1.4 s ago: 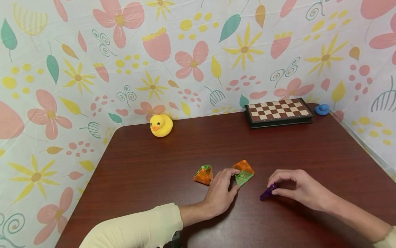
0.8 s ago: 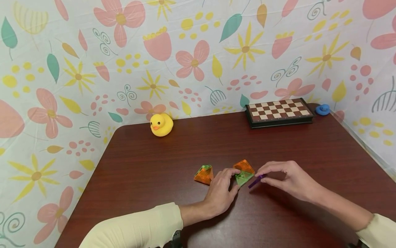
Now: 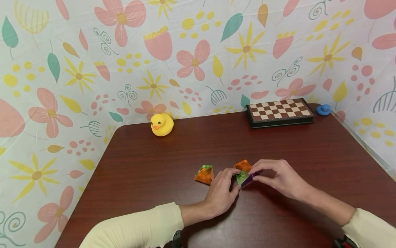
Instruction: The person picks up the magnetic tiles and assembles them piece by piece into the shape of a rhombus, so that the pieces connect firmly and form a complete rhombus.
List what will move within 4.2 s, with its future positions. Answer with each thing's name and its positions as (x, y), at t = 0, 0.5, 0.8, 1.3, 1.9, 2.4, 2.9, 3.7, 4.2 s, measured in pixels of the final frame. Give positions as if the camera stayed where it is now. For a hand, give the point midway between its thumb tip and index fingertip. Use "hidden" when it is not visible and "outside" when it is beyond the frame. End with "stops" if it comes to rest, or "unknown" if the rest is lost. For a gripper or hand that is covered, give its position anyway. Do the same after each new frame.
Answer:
right hand: (257, 177) (256, 176) (255, 175) (257, 172) (257, 168) (255, 167) (254, 168) (254, 164) (253, 170)

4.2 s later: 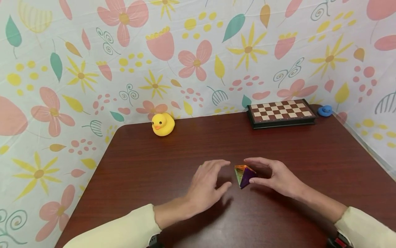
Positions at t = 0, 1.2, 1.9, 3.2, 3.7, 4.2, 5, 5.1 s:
purple triangular magnetic tile: (247, 177) (247, 177) (246, 177) (236, 177) stops
hinged pair of orange and green magnetic tiles: (241, 172) (240, 172) (240, 172) (231, 172) stops
orange and green magnetic tile pyramid: hidden (207, 175) (207, 175) (217, 176) stops
left hand: (237, 173) (213, 172) (213, 174) (223, 174) stops
right hand: (254, 170) (254, 172) (255, 173) (244, 173) (245, 174) stops

